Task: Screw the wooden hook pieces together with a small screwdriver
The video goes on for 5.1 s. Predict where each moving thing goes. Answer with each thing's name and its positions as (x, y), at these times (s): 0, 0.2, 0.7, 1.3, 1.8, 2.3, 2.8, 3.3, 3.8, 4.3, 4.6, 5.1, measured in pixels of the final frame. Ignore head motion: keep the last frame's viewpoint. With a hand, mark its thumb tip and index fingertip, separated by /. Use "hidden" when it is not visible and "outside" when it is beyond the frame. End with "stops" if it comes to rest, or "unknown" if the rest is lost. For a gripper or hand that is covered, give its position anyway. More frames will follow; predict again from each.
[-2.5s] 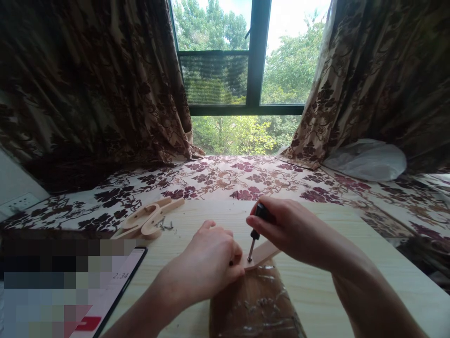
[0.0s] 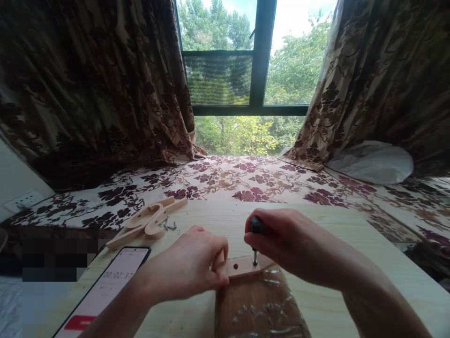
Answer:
small black-handled screwdriver: (256, 239) (259, 232) (259, 235) (258, 234) (259, 233) (259, 233) (259, 232) (261, 232) (260, 233) (261, 232) (260, 239) (260, 239)
curved wooden hook piece: (248, 265) (251, 264) (251, 265) (252, 265) (257, 264) stops
left hand: (222, 278)/(224, 272) (222, 280)/(224, 271) (227, 278)/(229, 270) (230, 273)/(232, 269) (239, 272)/(237, 281) stops
right hand: (250, 239)/(264, 245) (251, 221)/(267, 231) (256, 225)/(265, 230) (251, 225)/(263, 232) (252, 222)/(262, 229) (254, 222)/(264, 230) (253, 220)/(263, 226) (253, 222)/(263, 229) (252, 222)/(262, 230) (255, 220)/(264, 226) (254, 237)/(260, 240) (254, 235)/(259, 237)

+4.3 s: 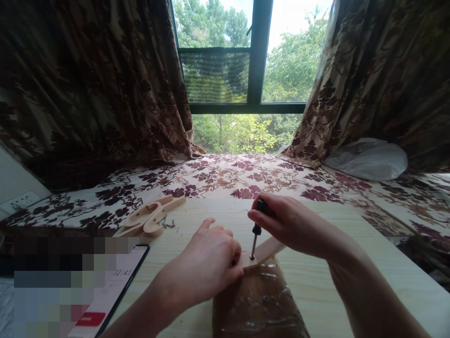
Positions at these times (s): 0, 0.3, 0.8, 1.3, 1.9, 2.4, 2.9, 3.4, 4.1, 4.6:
small black-handled screwdriver: (257, 227) (256, 234) (256, 234) (256, 232) (257, 234) (252, 237) (257, 235) (250, 236) (249, 238) (254, 232)
curved wooden hook piece: (254, 256) (253, 259) (253, 258) (253, 258) (252, 258) (248, 260) (245, 259) (241, 261) stops
left hand: (237, 264)/(234, 276) (236, 263)/(232, 278) (236, 264)/(233, 276) (236, 264)/(233, 277) (236, 264)/(231, 277) (239, 260)/(235, 274) (235, 264)/(235, 264) outside/(263, 294) outside/(264, 294) outside/(262, 298)
right hand: (251, 216)/(260, 222) (251, 232)/(256, 235) (250, 230)/(256, 232) (249, 226)/(255, 230) (251, 232)/(257, 237) (259, 243)/(260, 247) (265, 235)/(263, 238) (256, 233)/(255, 240) (258, 233)/(260, 243) (263, 233)/(256, 239)

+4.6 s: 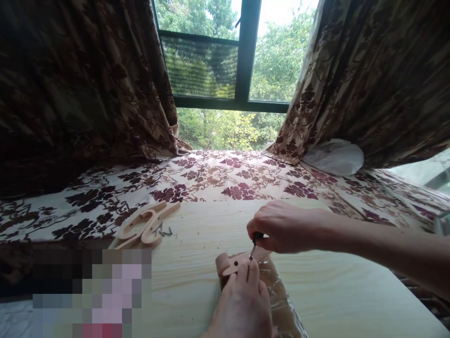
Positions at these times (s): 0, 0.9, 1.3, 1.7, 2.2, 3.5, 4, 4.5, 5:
left hand: (273, 327)/(261, 289) (255, 300)/(253, 280) (263, 307)/(255, 275) (268, 312)/(260, 275) (270, 310)/(261, 275) (271, 310)/(260, 273) (274, 308)/(258, 275) (273, 307)/(258, 272) (275, 310)/(258, 275)
right hand: (264, 239)/(258, 244) (264, 243)/(259, 246) (264, 236)/(255, 236) (259, 237)/(255, 241) (260, 243)/(264, 251) (262, 239)/(260, 243) (260, 244)/(264, 249) (264, 243)/(268, 250) (265, 240)/(267, 247)

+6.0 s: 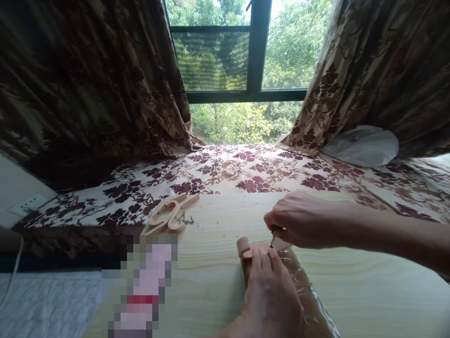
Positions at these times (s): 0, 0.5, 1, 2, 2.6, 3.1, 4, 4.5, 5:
left hand: (298, 296)/(277, 259) (289, 288)/(277, 260) (289, 286)/(278, 261) (295, 294)/(279, 262) (297, 296)/(279, 263) (297, 295)/(278, 262) (296, 295)/(278, 262) stops

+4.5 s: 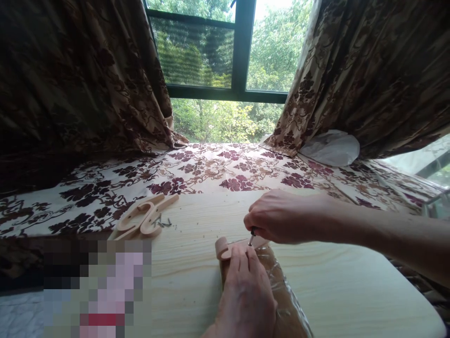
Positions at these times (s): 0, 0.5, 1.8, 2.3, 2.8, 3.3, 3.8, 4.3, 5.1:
left hand: (272, 291)/(258, 260) (270, 291)/(258, 262) (272, 291)/(257, 260) (271, 293)/(257, 259) (273, 294)/(256, 259) (272, 292)/(257, 260) (272, 292)/(257, 260) (270, 294)/(258, 264) (235, 259)/(228, 226)

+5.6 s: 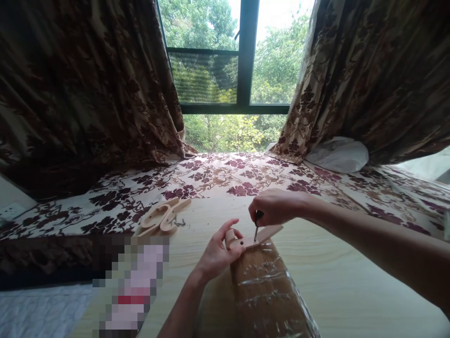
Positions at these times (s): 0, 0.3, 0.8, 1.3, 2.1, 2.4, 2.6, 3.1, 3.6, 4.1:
right hand: (261, 222)/(256, 224) (265, 221)/(260, 227) (265, 220)/(259, 223) (264, 220)/(261, 228) (269, 221)/(263, 229) (267, 221)/(265, 230) stops

